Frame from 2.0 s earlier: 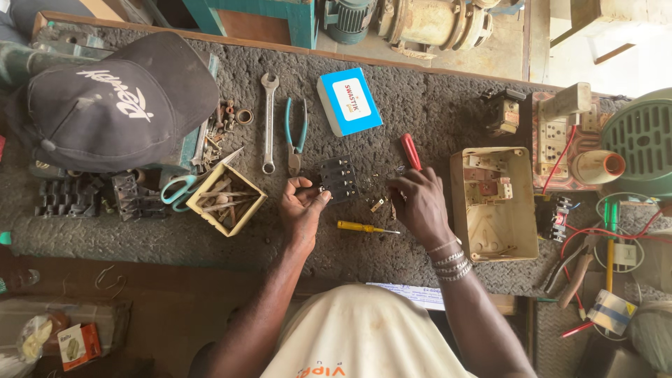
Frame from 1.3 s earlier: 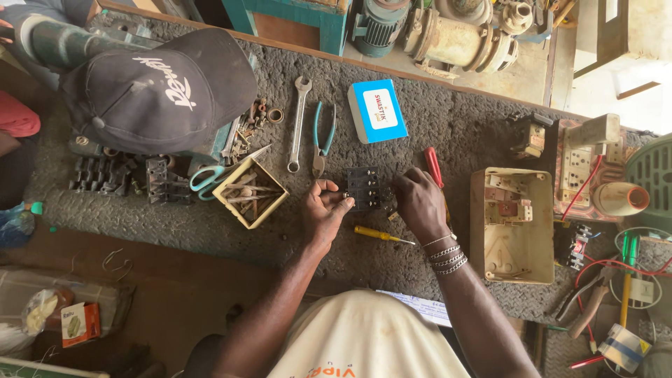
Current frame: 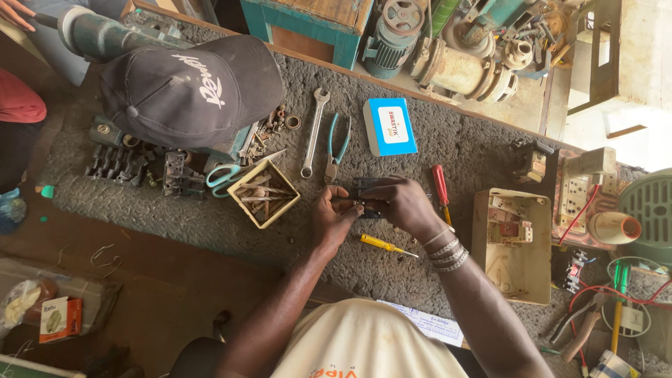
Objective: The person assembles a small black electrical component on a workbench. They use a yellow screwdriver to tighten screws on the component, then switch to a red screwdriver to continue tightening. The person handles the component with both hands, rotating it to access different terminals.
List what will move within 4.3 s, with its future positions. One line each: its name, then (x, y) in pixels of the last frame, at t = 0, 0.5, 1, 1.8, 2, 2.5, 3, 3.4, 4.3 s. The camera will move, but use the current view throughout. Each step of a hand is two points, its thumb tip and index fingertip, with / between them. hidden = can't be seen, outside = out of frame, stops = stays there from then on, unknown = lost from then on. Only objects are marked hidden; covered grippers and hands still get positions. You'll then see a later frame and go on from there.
small yellow screwdriver: (387, 246) (374, 242) (382, 195) stops
right hand: (368, 203)/(364, 196) (382, 245)/(372, 228) (380, 201)/(398, 179) (377, 203)/(394, 183) (376, 205)/(392, 185) (375, 199)/(397, 191) (378, 205)/(395, 193) (375, 197)/(393, 192) (377, 199)/(399, 190)

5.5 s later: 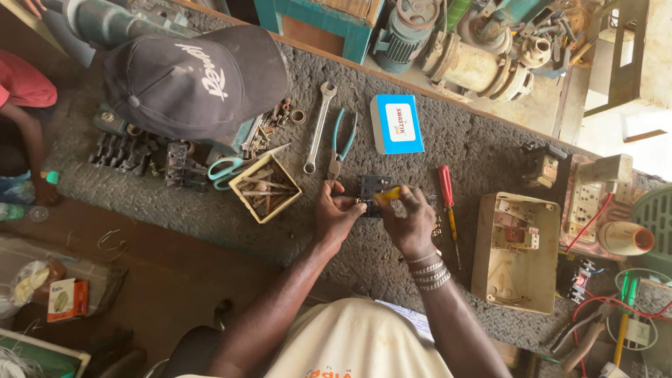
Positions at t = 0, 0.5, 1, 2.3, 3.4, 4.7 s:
black electrical terminal block: (372, 195) (371, 196) (374, 197) (377, 190) (375, 193) (369, 234)
small yellow screwdriver: (383, 195) (383, 195) (386, 201) (389, 213) (397, 225) (415, 205)
left hand: (363, 205)/(344, 189) (362, 206)/(344, 190) (365, 206)/(347, 191) (367, 206)/(369, 185) (371, 209)/(370, 191) (369, 229)/(354, 205)
right hand: (378, 196)/(403, 188) (381, 197)/(392, 188) (385, 204)/(407, 194) (395, 235)/(392, 215) (399, 239)/(400, 223) (410, 210)/(436, 188)

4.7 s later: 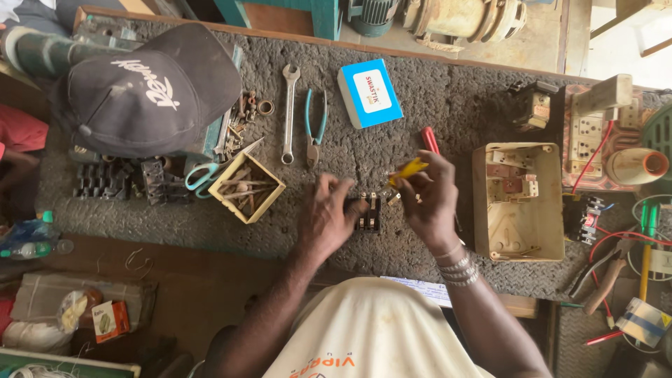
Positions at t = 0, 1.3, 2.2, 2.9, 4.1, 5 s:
small yellow screwdriver: (402, 174) (376, 175) (362, 172) (363, 173) (361, 177) (377, 147)
left hand: (364, 206)/(345, 185) (377, 219)/(357, 192) (378, 220)/(353, 184) (379, 221)/(354, 187) stops
right hand: (398, 180)/(419, 152) (379, 182)/(389, 153) (356, 166)/(362, 146) (361, 166)/(364, 153) (366, 146)/(364, 152) (382, 135)/(385, 107)

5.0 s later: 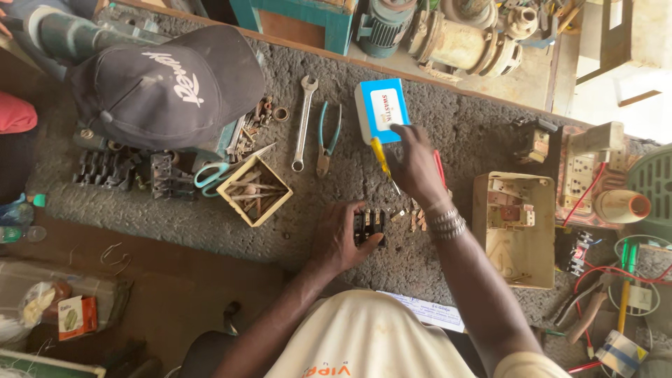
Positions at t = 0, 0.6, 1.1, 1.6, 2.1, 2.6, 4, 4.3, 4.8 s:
small yellow screwdriver: (383, 164) (352, 189) stops
red-handled screwdriver: (442, 176) (441, 165) (387, 179) (387, 178) (385, 178) (364, 163) (361, 154) (360, 157) (358, 163)
right hand: (388, 153)/(393, 127) (442, 162)/(474, 128) (390, 172)/(419, 130) (386, 166)/(417, 126) (381, 164)/(410, 126) (367, 135)/(374, 132) (390, 127)/(376, 137) (384, 144)/(378, 153) (383, 130)/(367, 135)

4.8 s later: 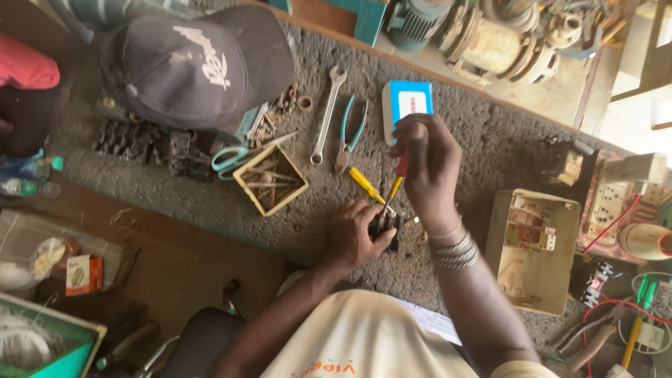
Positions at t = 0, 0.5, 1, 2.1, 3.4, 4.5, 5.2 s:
red-handled screwdriver: (399, 177) (393, 176) (401, 186) (400, 174) (396, 184) (393, 191) (403, 188)
right hand: (415, 133)/(396, 137) (404, 126)/(394, 148) (455, 125)/(437, 161) (418, 115)/(407, 131) (405, 146)/(392, 148) (407, 155)/(396, 158) (425, 152)/(413, 153)

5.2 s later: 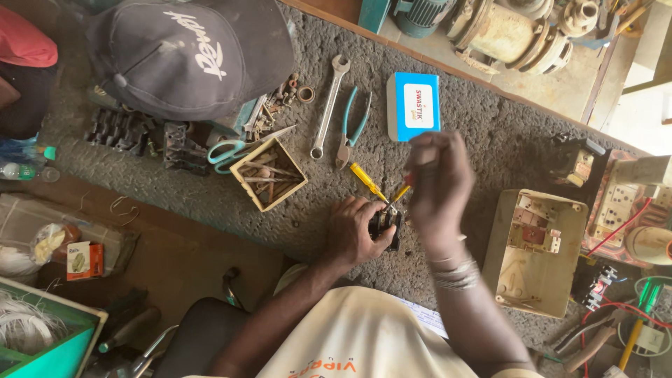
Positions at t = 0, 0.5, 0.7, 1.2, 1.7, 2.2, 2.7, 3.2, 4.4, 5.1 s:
right hand: (431, 149)/(417, 150) (441, 116)/(428, 148) (430, 132)/(414, 133) (474, 135)/(456, 166) (407, 137)/(410, 139) (416, 125)/(404, 137) (411, 167)/(430, 173) (413, 137)/(410, 142) (420, 152)/(409, 155) (426, 136)/(413, 137)

